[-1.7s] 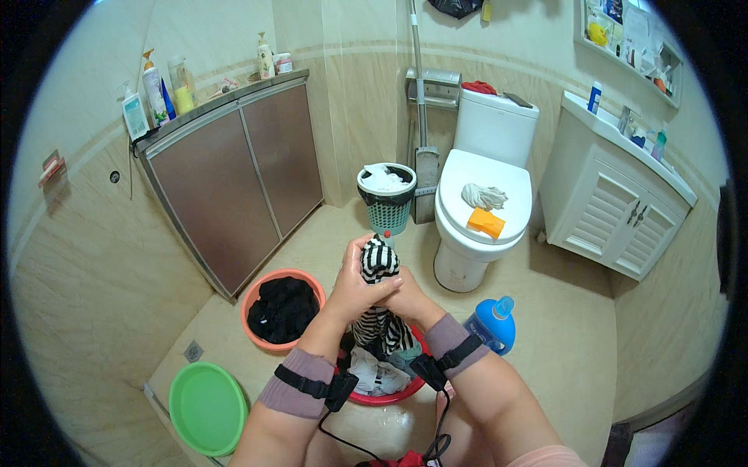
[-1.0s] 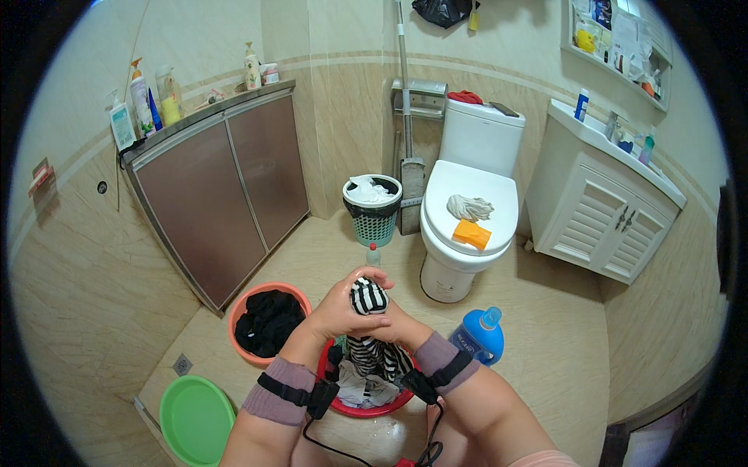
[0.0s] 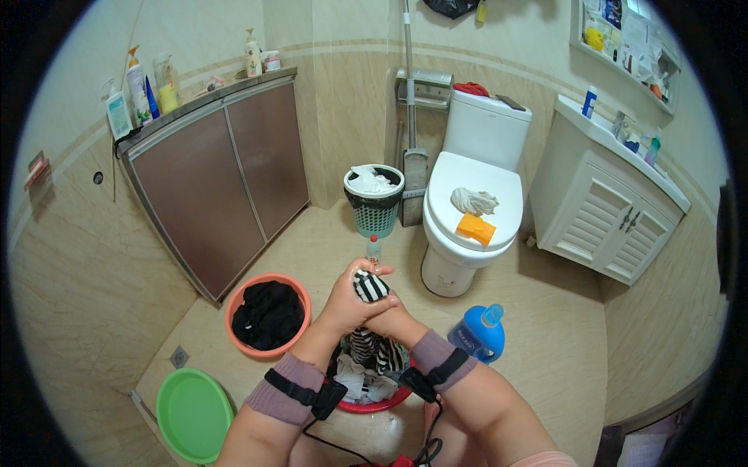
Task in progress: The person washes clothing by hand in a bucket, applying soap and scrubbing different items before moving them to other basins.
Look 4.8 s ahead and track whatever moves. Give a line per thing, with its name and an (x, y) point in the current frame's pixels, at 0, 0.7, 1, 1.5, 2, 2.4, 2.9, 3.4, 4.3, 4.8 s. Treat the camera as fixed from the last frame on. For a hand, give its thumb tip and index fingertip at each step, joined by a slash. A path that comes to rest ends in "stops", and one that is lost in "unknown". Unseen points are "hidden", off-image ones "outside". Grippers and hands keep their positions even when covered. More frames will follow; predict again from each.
black and white striped garment: (369, 309) (353, 280) (347, 283) (361, 332) (364, 327) (364, 336) (365, 334) (356, 300) (362, 328) (360, 339)
left hand: (395, 299)/(375, 275) (370, 265)/(359, 262) (358, 260)/(354, 270) (366, 268)/(359, 273) (367, 303)/(374, 270) (387, 307)/(379, 294) (376, 272)/(380, 266) (348, 256)/(352, 267) (362, 290)/(351, 259) (381, 304)/(367, 295)
right hand: (349, 314)/(348, 293) (347, 308)/(358, 296) (343, 310)/(355, 294) (349, 322)/(352, 310) (360, 333)/(348, 311) (361, 349)/(349, 330) (346, 328)/(352, 304) (348, 314)/(359, 301) (353, 327)/(349, 306) (354, 346)/(341, 322)

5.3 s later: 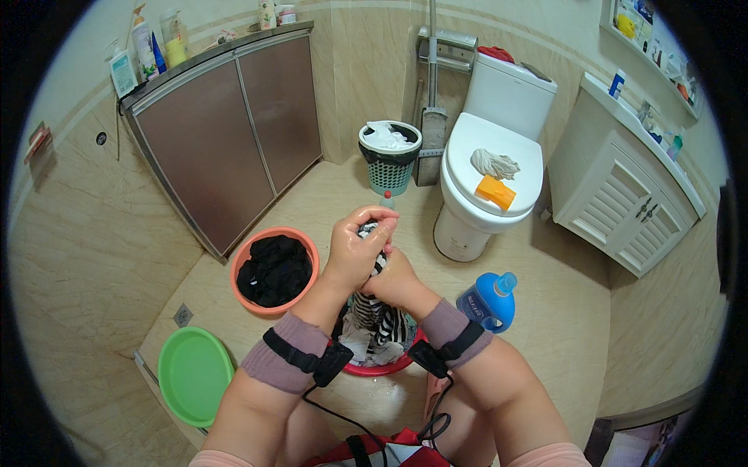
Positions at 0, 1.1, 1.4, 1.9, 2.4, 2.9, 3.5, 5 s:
black and white striped garment: (374, 292) (392, 250) (397, 240) (380, 246) (372, 233) (348, 226) (361, 215) (410, 201)
left hand: (393, 226)/(393, 221) (404, 268)/(383, 221) (403, 287)/(395, 232) (401, 273)/(404, 249) (391, 249)/(391, 223) (389, 247)/(388, 229) (390, 232)/(377, 220) (400, 284)/(407, 255)
right hand: (352, 283)/(358, 263) (379, 239)/(381, 235) (377, 234)/(378, 222) (364, 249)/(368, 234) (354, 258)/(389, 196) (362, 276)/(360, 222) (349, 266)/(355, 245) (362, 241)/(369, 228)

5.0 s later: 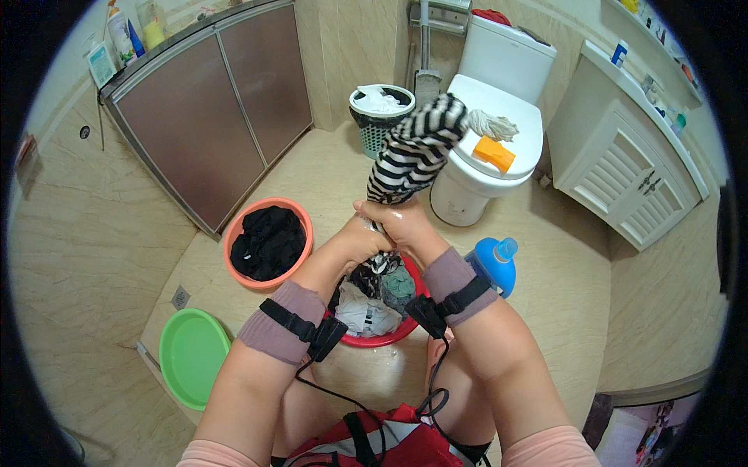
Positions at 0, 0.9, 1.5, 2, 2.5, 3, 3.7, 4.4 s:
black and white striped garment: (407, 161) (345, 192) (324, 189) (317, 191) (312, 193) (314, 191) (367, 213) (420, 188)
left hand: (399, 250)/(405, 219) (402, 227)/(401, 215) (390, 207)/(388, 201) (386, 201)/(386, 208) (376, 195)/(382, 210) (378, 192)/(384, 203) (346, 226)/(343, 214) (388, 244)/(378, 219)
right hand: (356, 205)/(363, 191) (363, 206)/(369, 182) (361, 235)/(352, 206) (346, 235)/(344, 221) (347, 226)/(350, 222) (351, 227)/(354, 215) (364, 234)/(393, 144) (447, 157)/(448, 150)

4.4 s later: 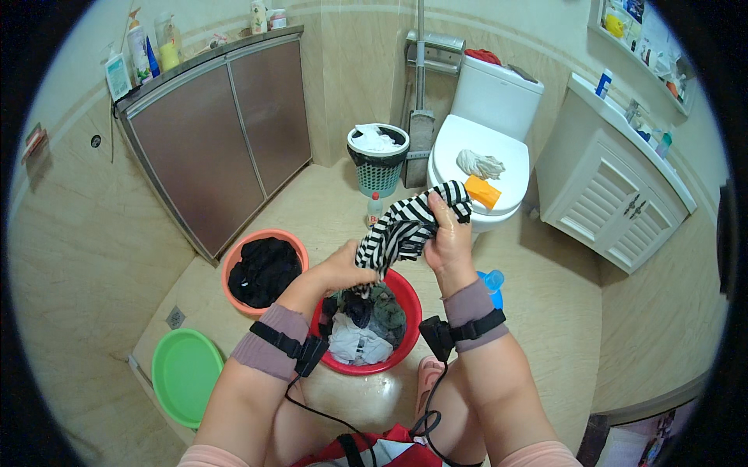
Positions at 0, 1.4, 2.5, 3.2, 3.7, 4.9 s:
black and white striped garment: (406, 224) (373, 248) (400, 236) (383, 243) (382, 239) (212, 298)
left hand: (376, 276)/(367, 253) (305, 203)/(339, 212) (380, 276)/(376, 225) (365, 256)/(386, 264) (387, 286)/(385, 263) (220, 272)/(224, 291)
right hand: (429, 196)/(430, 189) (411, 214)/(404, 215) (421, 208)/(418, 210) (402, 227)/(371, 211) (374, 227)/(390, 208) (402, 244)/(397, 241)

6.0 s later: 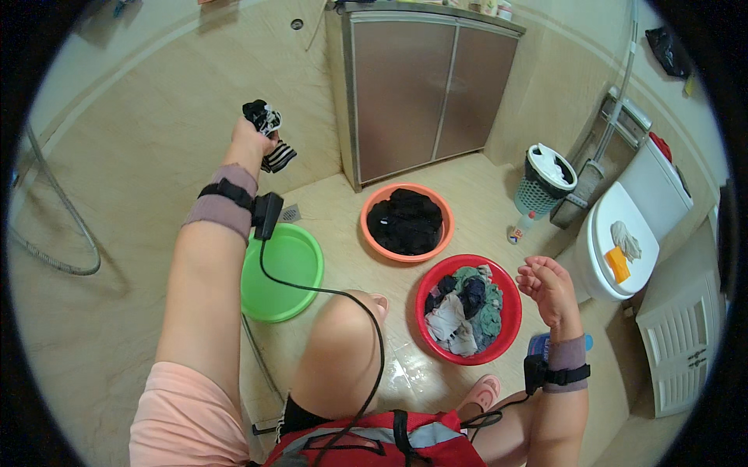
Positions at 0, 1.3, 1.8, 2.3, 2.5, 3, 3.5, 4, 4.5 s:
black and white striped garment: (269, 133) (384, 218) stops
green plastic basin: (278, 272) (280, 275) (308, 255) (347, 235) (354, 225) (379, 214) stops
left hand: (246, 124)/(252, 116) (238, 285)/(236, 288) (268, 265)/(256, 266) (313, 252)/(299, 252) (333, 251)/(315, 250) (402, 228)/(395, 232) (537, 96)/(518, 94) (469, 301)/(469, 293) (475, 271)/(475, 273)
right hand: (535, 264)/(530, 260) (508, 288)/(502, 286) (512, 290)/(506, 286) (525, 299)/(520, 295) (524, 295)/(517, 292) (528, 292)/(522, 290) (544, 278)/(539, 276) (560, 295)/(555, 292) (558, 294)/(555, 290)

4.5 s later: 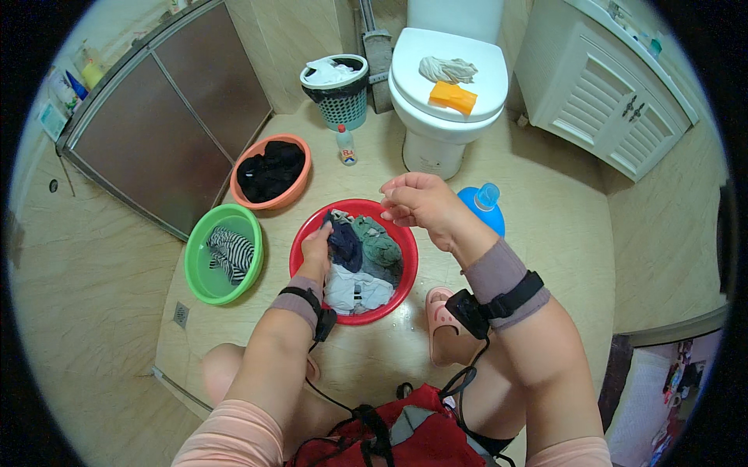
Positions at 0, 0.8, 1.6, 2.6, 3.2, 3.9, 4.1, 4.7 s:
dark navy garment: (344, 243) (298, 188) (326, 193) (331, 223) (331, 238) (321, 255) (335, 244) (343, 224)
left hand: (331, 224)/(334, 225) (251, 154)/(275, 142) (306, 159)/(315, 151) (310, 170)/(332, 177) (316, 166)/(330, 176) (313, 173)/(328, 178) (322, 170)/(342, 175) (328, 174)/(349, 174)
right hand: (390, 194)/(386, 193) (322, 170)/(323, 173) (330, 165)/(329, 163) (310, 180)/(323, 185) (308, 186)/(319, 190) (304, 191)/(318, 193) (316, 176)/(328, 180) (328, 166)/(341, 171)

